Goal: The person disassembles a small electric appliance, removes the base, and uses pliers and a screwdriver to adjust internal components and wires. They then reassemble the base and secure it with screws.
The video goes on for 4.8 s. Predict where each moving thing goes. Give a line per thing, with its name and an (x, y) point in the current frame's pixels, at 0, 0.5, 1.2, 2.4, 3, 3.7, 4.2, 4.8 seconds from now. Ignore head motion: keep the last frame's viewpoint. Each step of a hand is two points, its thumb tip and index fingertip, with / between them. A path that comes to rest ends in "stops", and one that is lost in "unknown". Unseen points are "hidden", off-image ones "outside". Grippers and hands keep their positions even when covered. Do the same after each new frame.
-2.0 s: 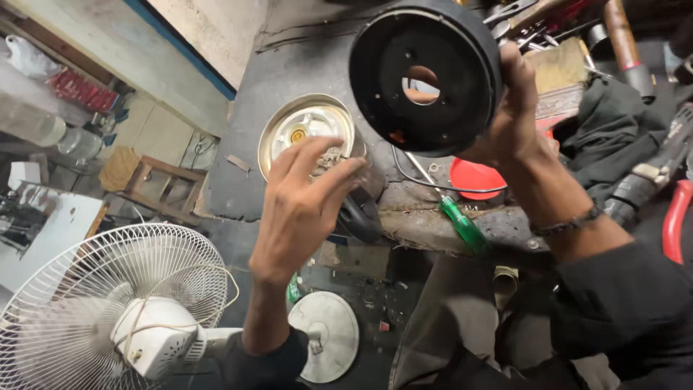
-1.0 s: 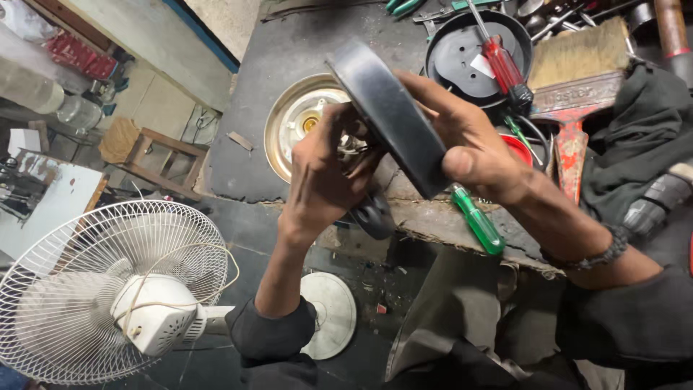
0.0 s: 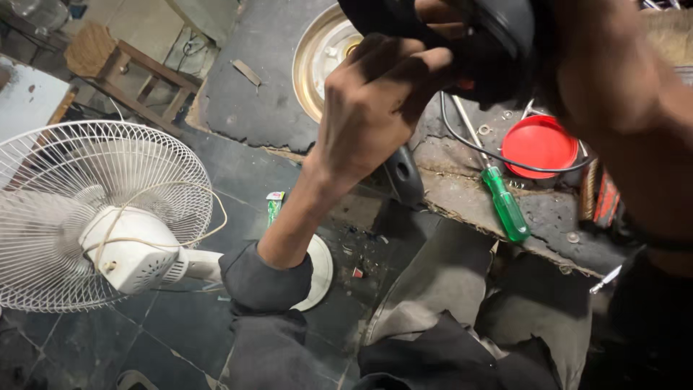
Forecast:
black round plastic kettle base cover: (460, 38) outside outside (506, 169) outside outside outside outside
left hand: (439, 74)/(444, 49) (425, 57)/(432, 26) (432, 48)/(457, 21) (538, 58)/(535, 7) (555, 66)/(579, 35) (527, 65)/(547, 22) (495, 74)/(505, 42) (495, 98)/(495, 74)
right hand: outside outside outside (582, 140)/(541, 127) outside outside outside outside

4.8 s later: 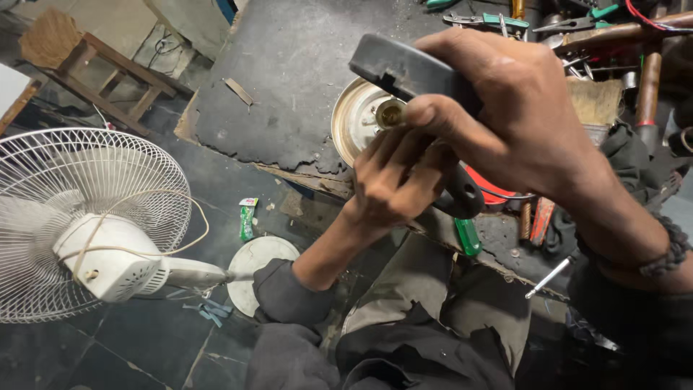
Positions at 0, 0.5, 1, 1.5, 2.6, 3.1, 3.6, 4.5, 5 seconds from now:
black round plastic kettle base cover: (412, 74) (434, 67) (399, 75) (422, 84) (427, 85) (430, 82) (429, 81) (405, 109) (399, 100)
steel electric kettle with black handle: (377, 121) (377, 121) (377, 121) (377, 121) (377, 121) (377, 121) (377, 121) (377, 121) (394, 169)
left hand: (450, 151)/(450, 136) (452, 131)/(464, 112) (451, 139)/(453, 123) (454, 138)/(444, 110) (450, 133)/(444, 106) (465, 127)/(455, 113) (450, 133)/(441, 109) (396, 195)/(358, 99) (403, 177)/(361, 119)
right hand: (417, 93)/(422, 57) (500, 16)/(505, 77) (445, 66)/(430, 78) (493, 72)/(455, 93) (508, 54)/(452, 67) (511, 55)/(456, 73) (511, 62)/(449, 70) (432, 193)/(401, 132) (462, 91)/(452, 52)

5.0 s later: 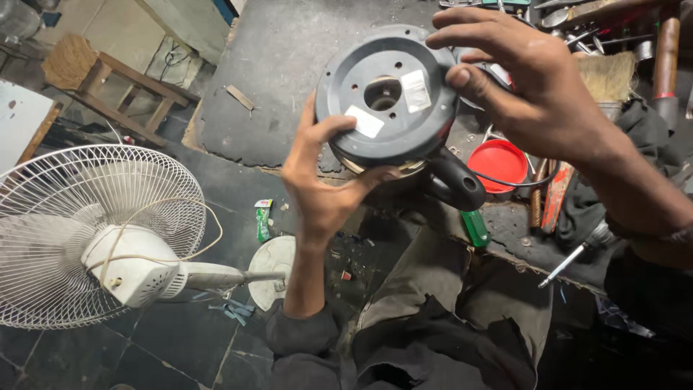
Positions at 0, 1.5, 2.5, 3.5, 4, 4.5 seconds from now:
black round plastic kettle base cover: (386, 95) (396, 104) (403, 102) (390, 110) (385, 119) (395, 150)
steel electric kettle with black handle: (392, 165) (422, 173) (422, 173) (422, 173) (422, 174) (404, 176)
left hand: (397, 174)/(350, 117) (444, 185)/(400, 113) (431, 185)/(409, 122) (431, 186)/(395, 123) (410, 196)/(371, 81) (423, 220)/(353, 130)
right hand: (448, 81)/(435, 41) (438, 80)/(431, 40) (451, 80)/(449, 42) (432, 85)/(418, 52) (415, 84)/(398, 54) (430, 120)/(408, 79)

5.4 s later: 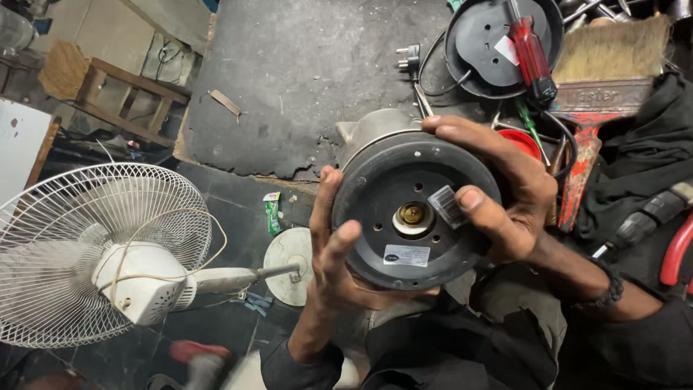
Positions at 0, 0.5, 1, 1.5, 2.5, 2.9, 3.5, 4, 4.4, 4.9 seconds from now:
black round plastic kettle base cover: (414, 213) (414, 210) (450, 161) (459, 142) (437, 95) (433, 94) (427, 117) (432, 114) (434, 110) (431, 106)
steel electric kettle with black handle: (384, 141) (364, 146) (371, 189) (387, 183) (384, 150) (387, 147) (389, 182) (409, 189) (387, 181) (389, 175)
left hand: (436, 290)/(346, 223) (400, 265)/(336, 249) (468, 265)/(421, 227) (474, 248)/(442, 225) (394, 182)/(384, 150) (397, 170)/(396, 144) (383, 180)/(388, 149) (390, 179)/(393, 149) (384, 171)/(382, 129) (383, 173)/(390, 143)
right hand: (470, 191)/(455, 132) (479, 183)/(458, 120) (505, 118)/(465, 76) (501, 105)/(457, 70) (480, 72)/(434, 41) (467, 64)/(414, 43) (472, 75)/(417, 52) (477, 69)/(429, 40) (478, 70)/(426, 39) (474, 68)/(420, 41)

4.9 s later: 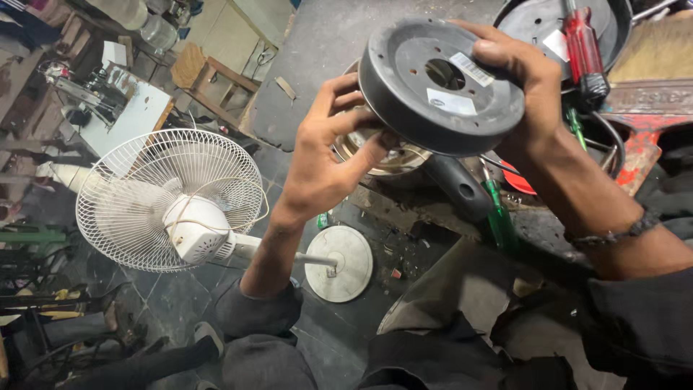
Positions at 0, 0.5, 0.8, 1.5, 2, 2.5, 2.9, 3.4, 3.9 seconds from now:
black round plastic kettle base cover: (442, 85) (443, 79) (450, 69) (488, 59) (489, 68) stops
steel electric kettle with black handle: (388, 146) (391, 146) (388, 126) (392, 112) stops
left hand: (385, 145)/(393, 115) (386, 142)/(397, 120) (397, 131)/(398, 116) (406, 149)/(394, 140) (438, 130)/(425, 114) (410, 120)/(443, 93) (418, 119)/(442, 101) (433, 124)/(445, 112) (436, 121)/(450, 108)
right hand: (491, 48)/(445, 25) (493, 45)/(443, 31) (500, 39)/(449, 27) (525, 39)/(548, 5) (543, 18)/(544, 7) outside outside outside (442, 147)/(459, 112)

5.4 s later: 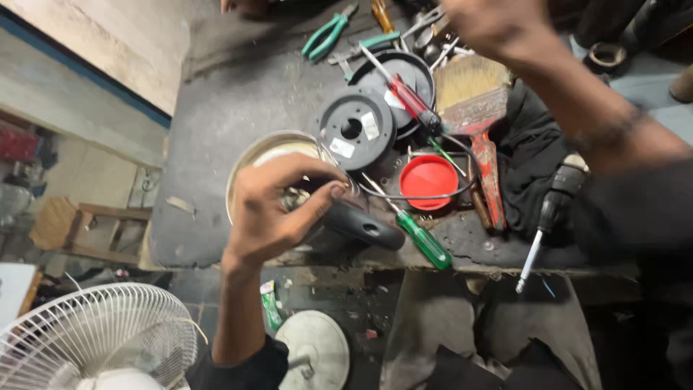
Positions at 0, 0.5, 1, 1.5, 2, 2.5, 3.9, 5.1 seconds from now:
long-nose pliers with teal grip: hidden hidden hidden (427, 174) (374, 162) (370, 163) (465, 120) (443, 134)
left hand: (335, 186)/(338, 177) (322, 174)/(326, 168) (319, 170)/(321, 160) (314, 171)/(312, 164) (313, 167)/(310, 156) (313, 169)/(311, 162) (279, 213)/(281, 199) (284, 237)/(283, 212)

